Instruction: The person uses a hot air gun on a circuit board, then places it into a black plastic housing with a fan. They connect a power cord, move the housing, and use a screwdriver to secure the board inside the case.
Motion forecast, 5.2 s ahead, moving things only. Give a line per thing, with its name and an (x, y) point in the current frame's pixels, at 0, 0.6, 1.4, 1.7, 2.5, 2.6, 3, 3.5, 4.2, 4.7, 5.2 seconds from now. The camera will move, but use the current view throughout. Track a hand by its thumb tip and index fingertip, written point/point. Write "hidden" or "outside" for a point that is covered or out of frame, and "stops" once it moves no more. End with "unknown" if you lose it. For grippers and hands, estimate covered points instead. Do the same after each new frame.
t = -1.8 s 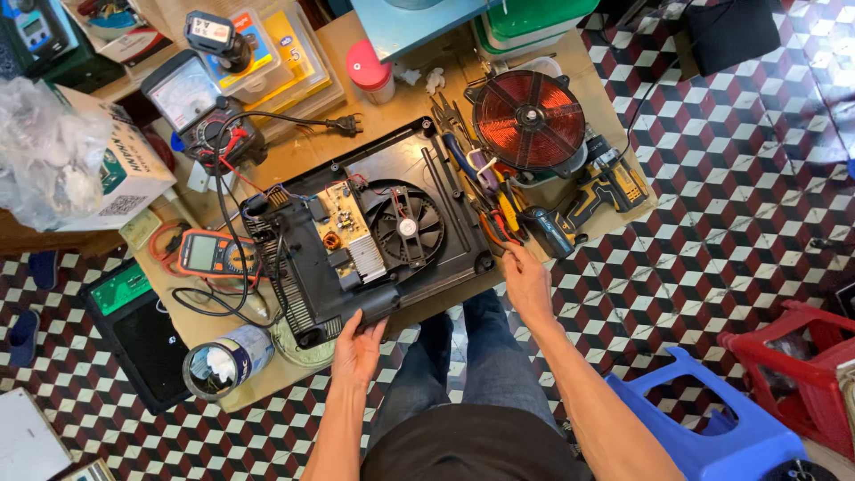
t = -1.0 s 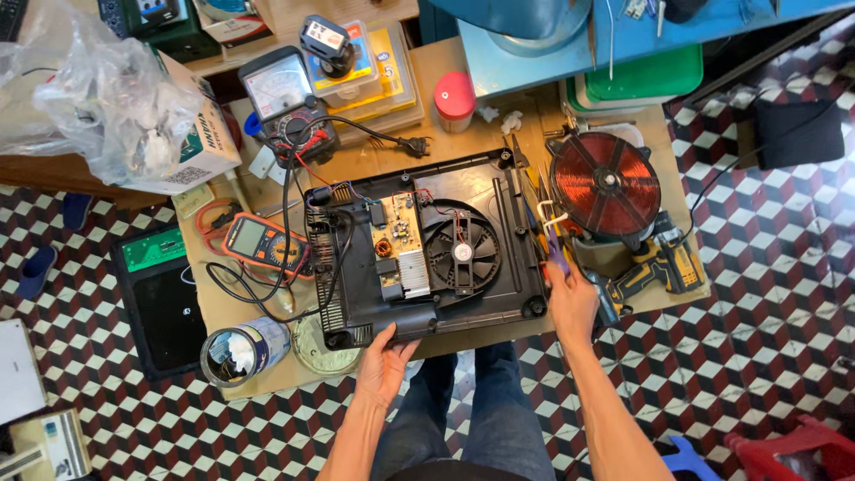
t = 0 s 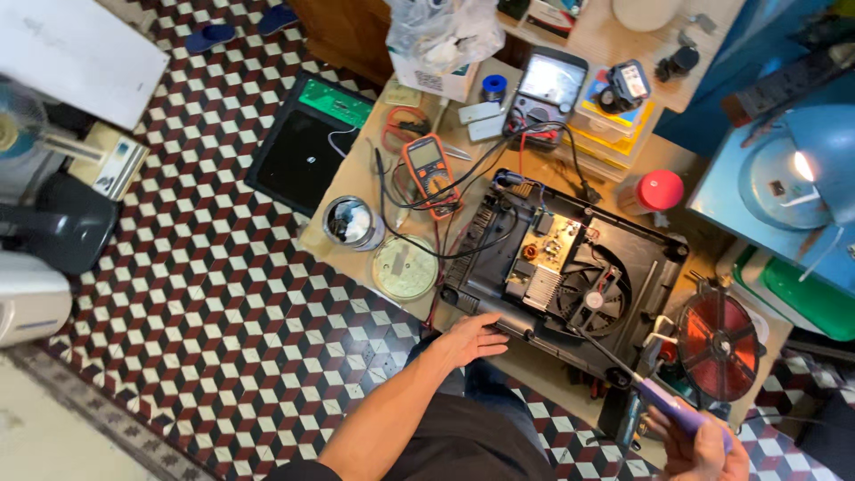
purple-handled screwdriver: (655, 394) (514, 300) (448, 294) (455, 295) (478, 302) (476, 301) (469, 302) (459, 292) (457, 291) (449, 291) (424, 276)
left hand: (494, 313)/(498, 317) (383, 265)/(381, 262) (411, 261)/(393, 232) (412, 247)/(396, 220) (416, 259)/(407, 228) (418, 260)/(409, 226) (418, 251)/(398, 219) (422, 255)/(401, 223) (406, 246)/(377, 225) (412, 246)/(383, 220) (409, 243)/(388, 213)
right hand: (720, 398)/(702, 392) (564, 306)/(561, 299) (484, 302)/(489, 294) (492, 313)/(496, 304) (514, 320)/(518, 311) (513, 317)/(517, 308) (505, 315)/(510, 306) (496, 304)/(499, 295) (494, 301)/(497, 293) (485, 298)/(488, 290) (456, 286)/(462, 277)

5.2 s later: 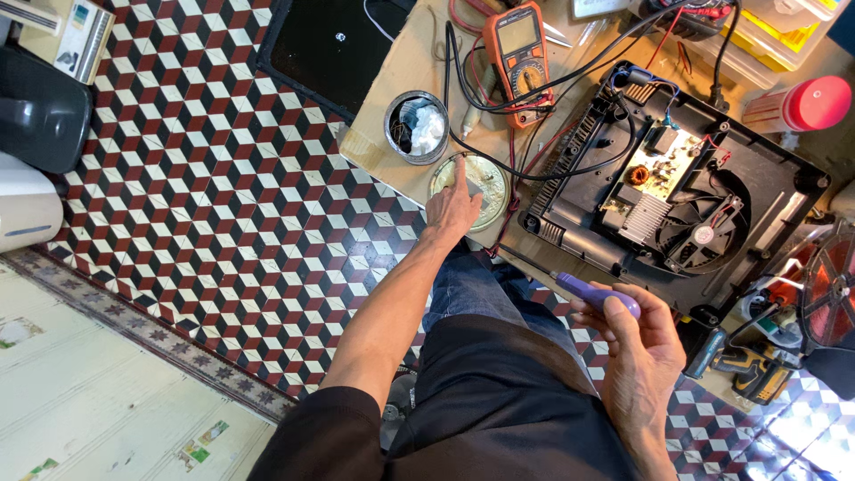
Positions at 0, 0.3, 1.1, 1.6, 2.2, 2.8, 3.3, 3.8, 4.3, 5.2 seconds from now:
purple-handled screwdriver: (572, 283) (571, 285) (580, 289) (582, 288) (588, 288) (583, 284) (641, 311) (776, 402) outside outside
left hand: (479, 196)/(454, 156) (474, 192)/(455, 158) (471, 193)/(453, 156) (452, 174)/(453, 165) (459, 172)/(454, 171) (462, 179)/(456, 178) (489, 194)/(484, 195) (662, 268)/(668, 273) (705, 290)/(699, 293) (765, 255)/(759, 271)
right hand: (620, 303)/(618, 287) (618, 304)/(616, 289) (629, 308)/(625, 293) (629, 307)/(627, 293) (635, 309)/(635, 293) (630, 305)/(627, 291) (692, 346)/(690, 327) (838, 468)/(833, 442) outside (844, 296)/outside

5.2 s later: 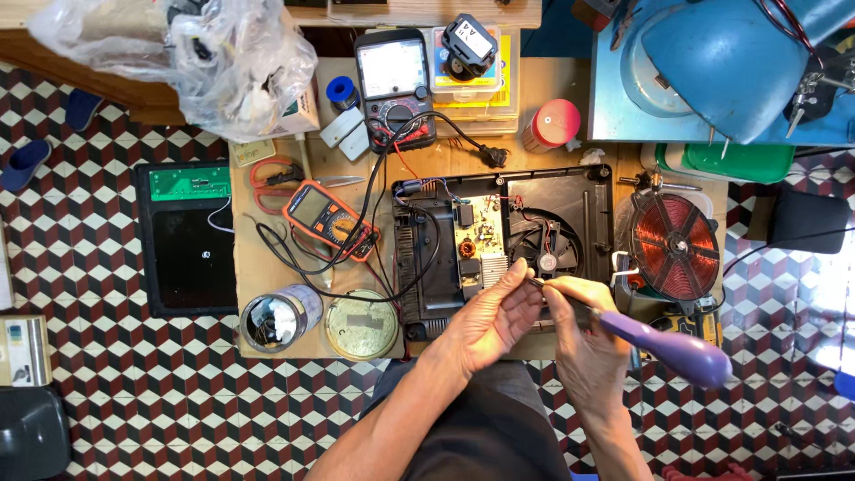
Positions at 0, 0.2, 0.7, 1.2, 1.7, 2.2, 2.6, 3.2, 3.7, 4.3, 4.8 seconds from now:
purple-handled screwdriver: (625, 327) (617, 301) (634, 242) (629, 216) (579, 190) (574, 185) (573, 184) (570, 187) (561, 189) (570, 195) (571, 196)
left hand: (516, 267)/(529, 277) (511, 254)/(523, 258) (505, 221)/(520, 224) (494, 202)/(490, 183) (492, 202)/(488, 187) (475, 208)/(483, 183) (489, 206)/(483, 192) (497, 218)/(495, 200) (514, 232)/(511, 217) (454, 228)/(445, 221) (456, 218)/(448, 223)
right hand: (552, 295)/(557, 284) (548, 275)/(553, 260) (566, 220)/(573, 212) (566, 199)/(571, 194) (531, 182)/(535, 183) (527, 178)/(530, 179) (527, 177)/(530, 179) (523, 180)/(526, 183) (517, 184)/(518, 186) (528, 188)/(528, 188) (529, 188)/(529, 189)

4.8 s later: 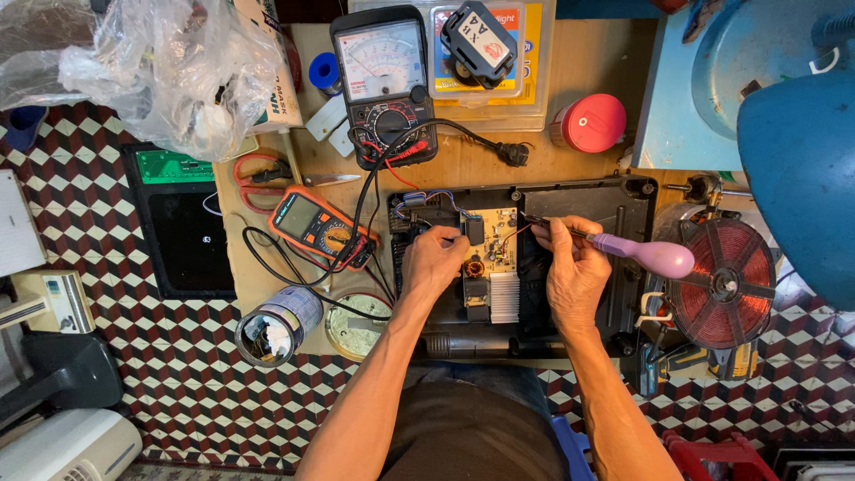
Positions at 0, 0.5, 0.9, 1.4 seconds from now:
purple-handled screwdriver: (608, 243) (601, 236) (597, 229) (592, 222)
right hand: (555, 225)/(556, 222) (549, 222)/(548, 220) (543, 217)/(544, 216) (539, 212)/(540, 213)

